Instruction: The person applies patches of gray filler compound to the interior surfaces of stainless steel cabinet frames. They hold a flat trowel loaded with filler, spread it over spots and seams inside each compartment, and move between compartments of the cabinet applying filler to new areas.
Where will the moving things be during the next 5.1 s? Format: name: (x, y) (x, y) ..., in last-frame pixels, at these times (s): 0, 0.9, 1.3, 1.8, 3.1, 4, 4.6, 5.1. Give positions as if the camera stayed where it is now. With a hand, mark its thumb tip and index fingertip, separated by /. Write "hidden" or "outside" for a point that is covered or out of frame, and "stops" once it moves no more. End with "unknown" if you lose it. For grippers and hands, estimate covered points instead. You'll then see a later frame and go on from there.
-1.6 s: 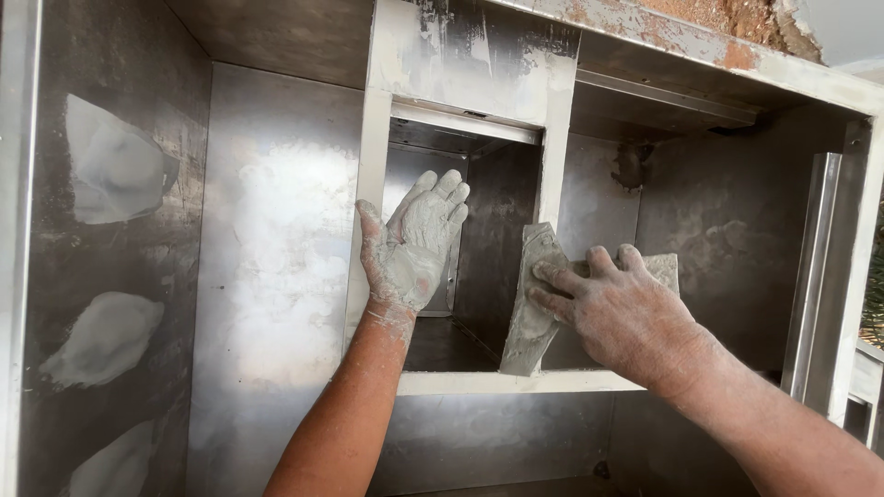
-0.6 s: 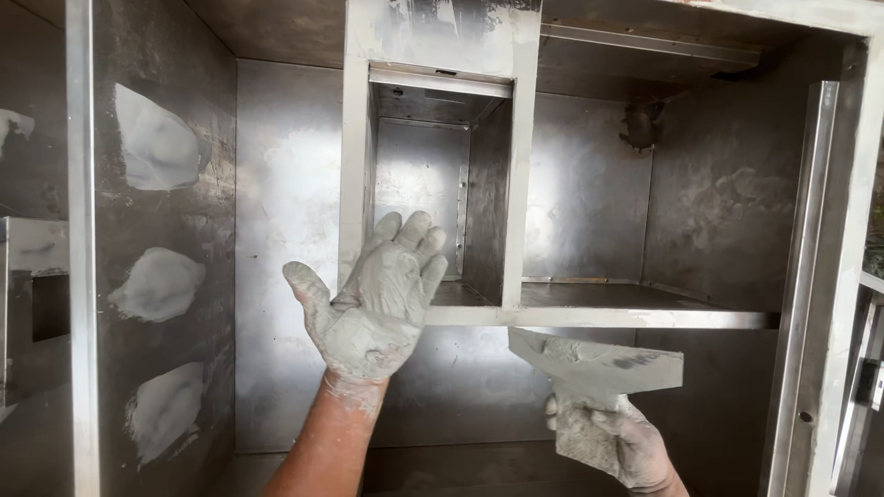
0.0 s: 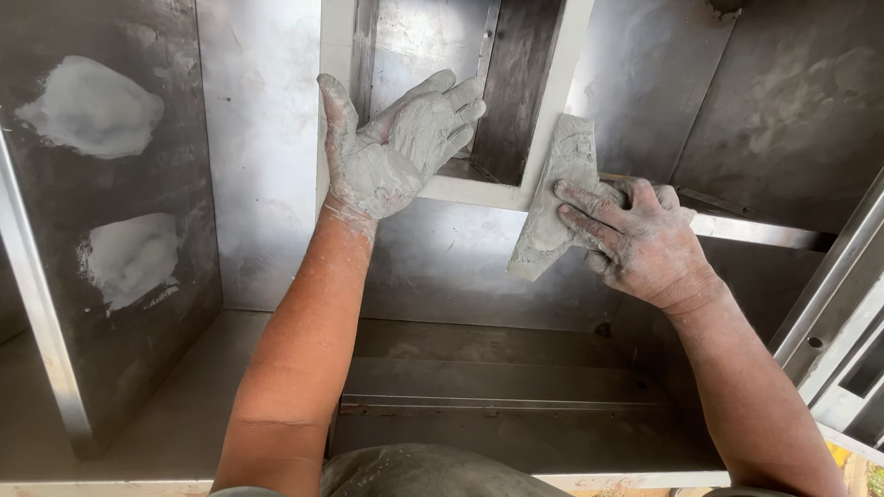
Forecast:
flat T-shaped filler trowel: (572, 202) (561, 183) (572, 161) (611, 111) outside (581, 205) (586, 151) (512, 383)
left hand: (307, 44)/(484, 32) (308, 45)/(480, 44) (307, 38)/(482, 41) (309, 28)/(486, 37) outside/(513, 15) outside outside/(495, 0) (456, 417)/(507, 322)
right hand: (589, 257)/(561, 210) (586, 238)/(557, 196) (592, 225)/(565, 176) (630, 174)/(604, 122) (683, 30)/outside (577, 240)/(585, 201) (565, 182)/(584, 153) (525, 427)/(479, 361)

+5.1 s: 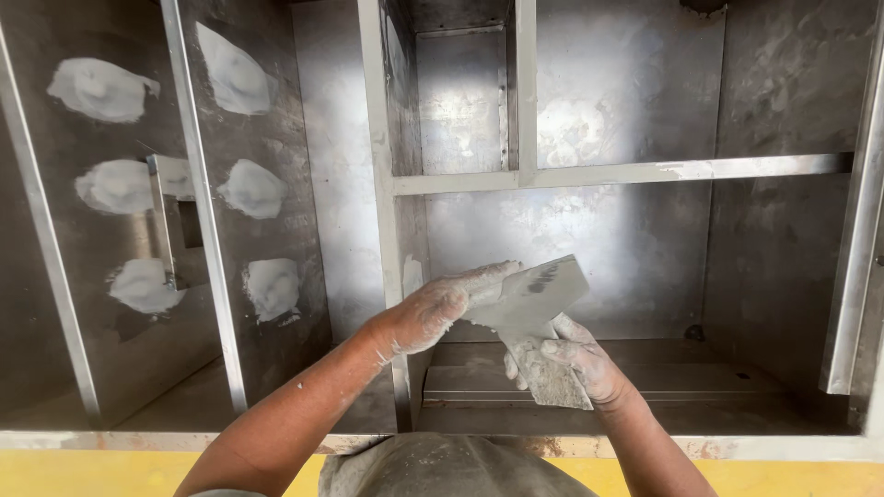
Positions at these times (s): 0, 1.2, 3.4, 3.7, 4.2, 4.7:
flat T-shaped filler trowel: (530, 318) (577, 106) (399, 61) (425, 84) (428, 230) (435, 215)
left hand: (454, 295)/(514, 267) (281, 194)/(370, 125) (174, 266)/(258, 212) (202, 271)/(279, 207) (264, 334)/(316, 274) (242, 343)/(293, 280)
right hand: (541, 345)/(506, 310) (598, 143)/(561, 109) (370, 81)/(407, 14) (384, 104)/(431, 34) (460, 257)/(423, 220) (478, 251)/(435, 227)

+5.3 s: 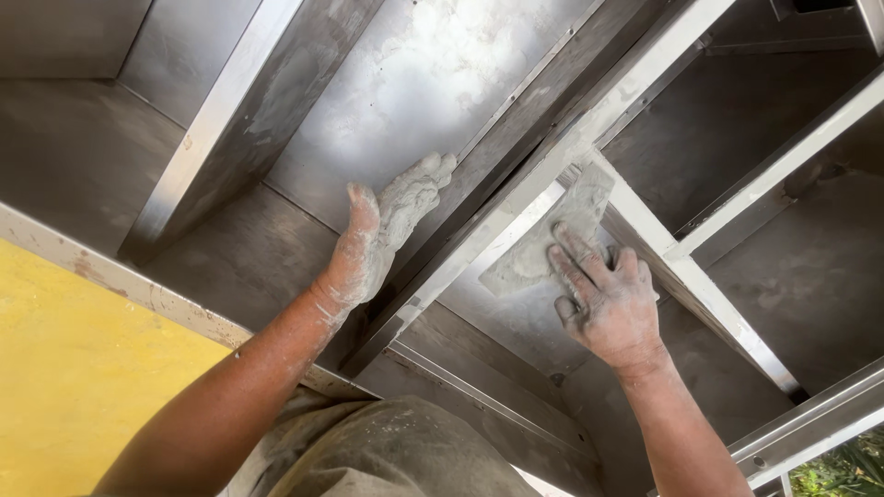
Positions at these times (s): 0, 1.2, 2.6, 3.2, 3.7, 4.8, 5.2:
flat T-shaped filler trowel: (561, 235) (690, 113) (563, 181) (617, 161) (653, 173) (736, 30) (748, 113)
left hand: (357, 187)/(440, 163) (412, 134)/(482, 133) (363, 178)/(453, 160) (383, 167)/(472, 157) (416, 154)/(493, 153) (426, 147)/(496, 151) (432, 129)/(503, 135)
right hand: (568, 290)/(552, 242) (682, 174)/(677, 115) (577, 241)/(552, 203) (629, 233)/(594, 183) (647, 237)/(628, 187) (734, 111)/(711, 51) (752, 155)/(725, 114)

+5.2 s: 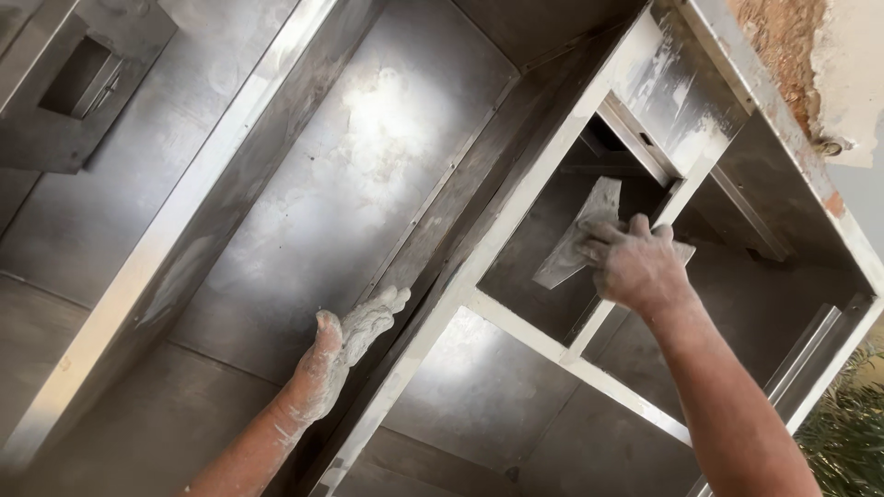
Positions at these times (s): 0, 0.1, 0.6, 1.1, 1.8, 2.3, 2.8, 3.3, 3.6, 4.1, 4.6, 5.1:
flat T-shaped filler trowel: (588, 235) (586, 223) (577, 151) (656, 140) (444, 340) outside outside outside outside (348, 433) (589, 165) (595, 161)
left hand: (323, 308)/(395, 287) (319, 297)/(392, 279) (319, 291)/(391, 276) (276, 282)/(367, 257) (95, 400)/(256, 321) (144, 472)/(264, 300) outside outside/(439, 470) (222, 492)/(453, 381) (425, 267)/(486, 172) outside/(457, 81) outside/(511, 78)
right hand: (600, 266)/(574, 236) (597, 268)/(574, 232) (595, 202)/(568, 167) (648, 180)/(634, 142) (433, 379)/(459, 338) outside outside outside outside (349, 480)/(346, 379) (589, 225)/(581, 164) (599, 215)/(586, 164)

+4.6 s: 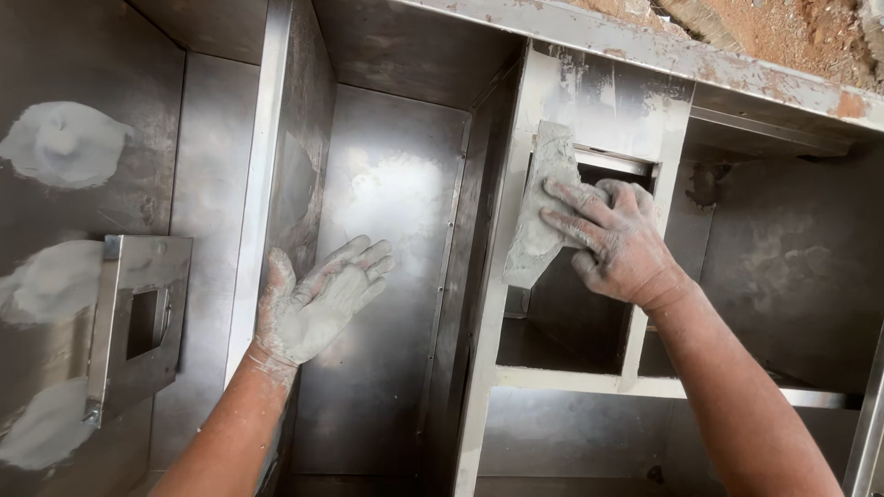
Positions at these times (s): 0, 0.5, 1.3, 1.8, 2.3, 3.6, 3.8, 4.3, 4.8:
flat T-shaped filler trowel: (550, 207) (563, 185) (582, 129) (563, 125) (561, 180) (593, 123) (635, 148) (570, 51) (538, 263)
left hand: (260, 214)/(386, 216) (313, 173)/(434, 181) (321, 136)/(451, 143) (320, 139)/(444, 141) (328, 158)/(440, 156) (345, 148)/(453, 153) (329, 143)/(443, 143) (326, 137)/(440, 139) (324, 167)/(376, 169)
right hand: (578, 260)/(539, 213) (592, 233)/(554, 194) (612, 175)/(570, 132) (596, 170)/(552, 128) (594, 224)/(546, 185) (634, 145)/(586, 129) (652, 174)/(614, 132) (587, 89)/(605, 67) (536, 296)/(543, 302)

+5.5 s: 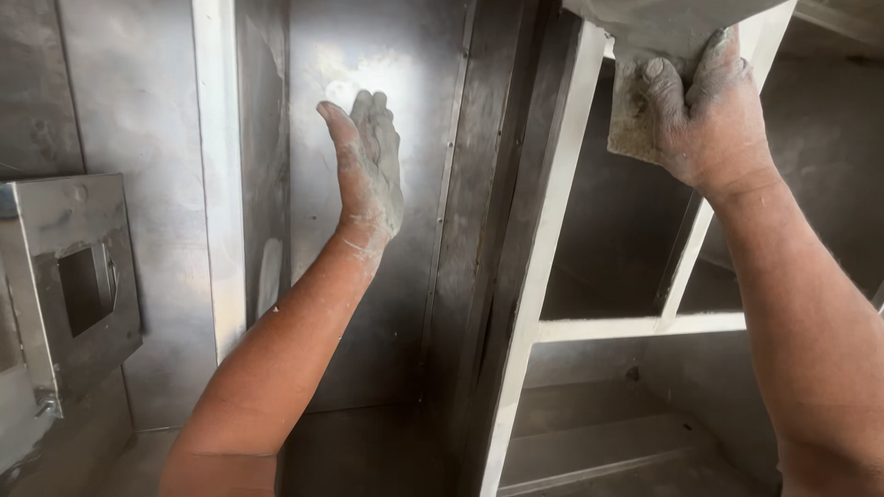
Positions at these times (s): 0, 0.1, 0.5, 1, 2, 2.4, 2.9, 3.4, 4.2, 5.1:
flat T-shaped filler trowel: (660, 34) (654, 143) (534, 491) outside outside (522, 453) (520, 418) (513, 428) outside (536, 341)
left hand: (298, 65)/(365, 54) (298, 66)/(366, 51) (331, 168)/(415, 125) outside/(364, 451) outside outside outside outside outside outside/(436, 441)
right hand: (647, 90)/(677, 57) (629, 211)/(643, 184) (539, 495)/(520, 468) outside outside (532, 474)/(489, 454) (538, 449)/(501, 425) (529, 451)/(482, 427) outside/(625, 452) (494, 381)/(529, 323)

